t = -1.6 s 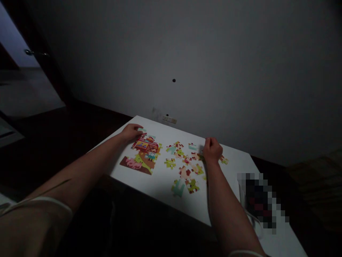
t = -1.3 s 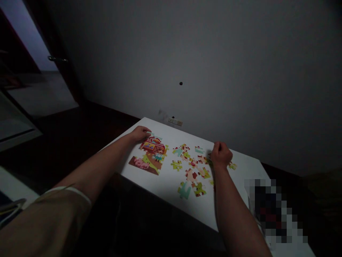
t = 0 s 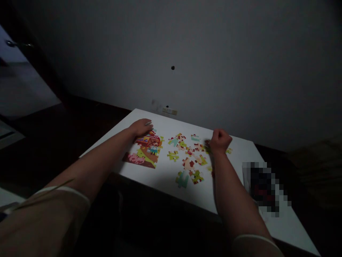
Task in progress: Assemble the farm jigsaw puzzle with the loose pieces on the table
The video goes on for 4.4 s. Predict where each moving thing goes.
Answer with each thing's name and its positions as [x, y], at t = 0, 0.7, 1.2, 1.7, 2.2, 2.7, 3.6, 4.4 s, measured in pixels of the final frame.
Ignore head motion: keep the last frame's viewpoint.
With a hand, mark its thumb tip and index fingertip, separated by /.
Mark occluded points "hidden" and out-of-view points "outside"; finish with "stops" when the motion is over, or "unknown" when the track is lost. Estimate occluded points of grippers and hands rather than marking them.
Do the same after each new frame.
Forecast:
cream and green puzzle piece: [198, 155] [198, 155] [198, 155] [198, 155] [198, 155] [200, 157] [147, 175] [128, 146]
left hand: [152, 127]/[151, 122] [157, 131]/[155, 123] [157, 131]/[156, 123] [157, 131]/[156, 122] [157, 131]/[155, 123] [156, 129]/[154, 125] [163, 174]/[165, 166] [133, 147]/[137, 139]
right hand: [216, 130]/[217, 138] [228, 130]/[229, 140] [280, 154]/[251, 152] [211, 185]/[221, 203] [204, 164]/[198, 151] [203, 166]/[201, 158] [162, 170]/[169, 167] [186, 200]/[192, 206]

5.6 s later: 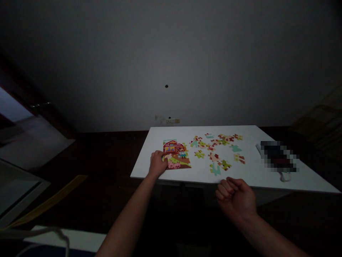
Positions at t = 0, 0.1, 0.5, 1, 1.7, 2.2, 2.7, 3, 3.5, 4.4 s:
teal sky puzzle piece with red roof edge: [194, 143] [194, 143] [194, 143] [194, 143] [194, 143] [194, 143] [194, 143] [194, 143] [194, 142] [179, 140]
left hand: [165, 159]/[166, 154] [166, 159]/[167, 154] [169, 159]/[168, 154] [169, 158]/[168, 155] [170, 158]/[169, 153] [170, 157]/[169, 153] [169, 160]/[168, 155] [161, 156]/[158, 150] [156, 154]/[153, 149] [157, 154]/[154, 149]

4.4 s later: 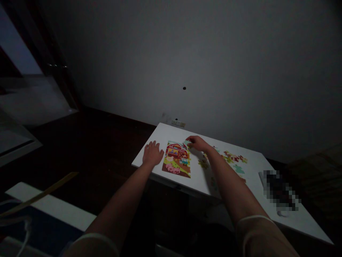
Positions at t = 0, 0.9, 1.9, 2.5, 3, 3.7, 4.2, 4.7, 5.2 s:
left hand: [162, 150]/[159, 144] [162, 150]/[159, 144] [166, 153]/[164, 146] [166, 154]/[164, 148] stops
right hand: [188, 145]/[185, 142] [185, 148]/[182, 146] [239, 175]/[236, 173] [244, 177]/[245, 169] [243, 177]/[238, 169] [239, 174]/[236, 172] [239, 175]/[236, 172] [242, 176]/[236, 173] [243, 178]/[238, 174]

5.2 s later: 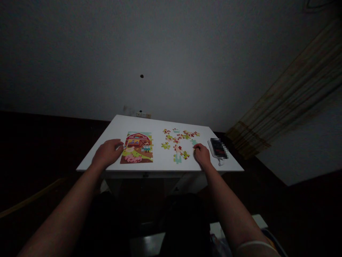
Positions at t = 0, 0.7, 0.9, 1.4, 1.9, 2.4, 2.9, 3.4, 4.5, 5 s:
teal sky puzzle piece with green tabs: [177, 158] [177, 158] [177, 158] [177, 158] [177, 158] [177, 158] [177, 158] [177, 158] [177, 158] [169, 163]
right hand: [198, 149]/[194, 148] [196, 148]/[195, 148] [197, 148]/[196, 148] [197, 148]/[196, 148] [197, 148]/[196, 148] [197, 148]/[196, 148] [197, 148]/[196, 148] [197, 148]/[196, 149] [189, 152]/[187, 151] [174, 169]/[167, 166]

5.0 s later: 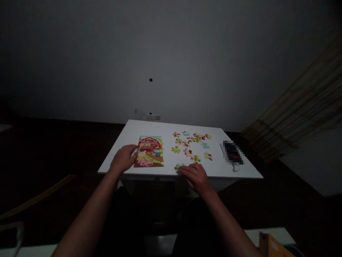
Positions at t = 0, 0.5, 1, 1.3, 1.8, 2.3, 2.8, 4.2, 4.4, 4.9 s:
teal sky puzzle piece with green tabs: [180, 168] [166, 139] stops
left hand: [137, 152]/[137, 147] [136, 153]/[138, 149] [136, 152]/[138, 150] [136, 153]/[138, 150] [136, 152]/[138, 150] [140, 154]/[140, 146] [138, 156]/[137, 148] [140, 136]/[135, 135] stops
right hand: [185, 174]/[178, 170] [171, 140]/[168, 139] [171, 140]/[167, 139] [170, 142]/[164, 141] [172, 139]/[166, 135] [199, 153]/[197, 151] [204, 151]/[200, 150] [209, 155]/[203, 152] [208, 156]/[202, 154] [204, 152]/[210, 158]

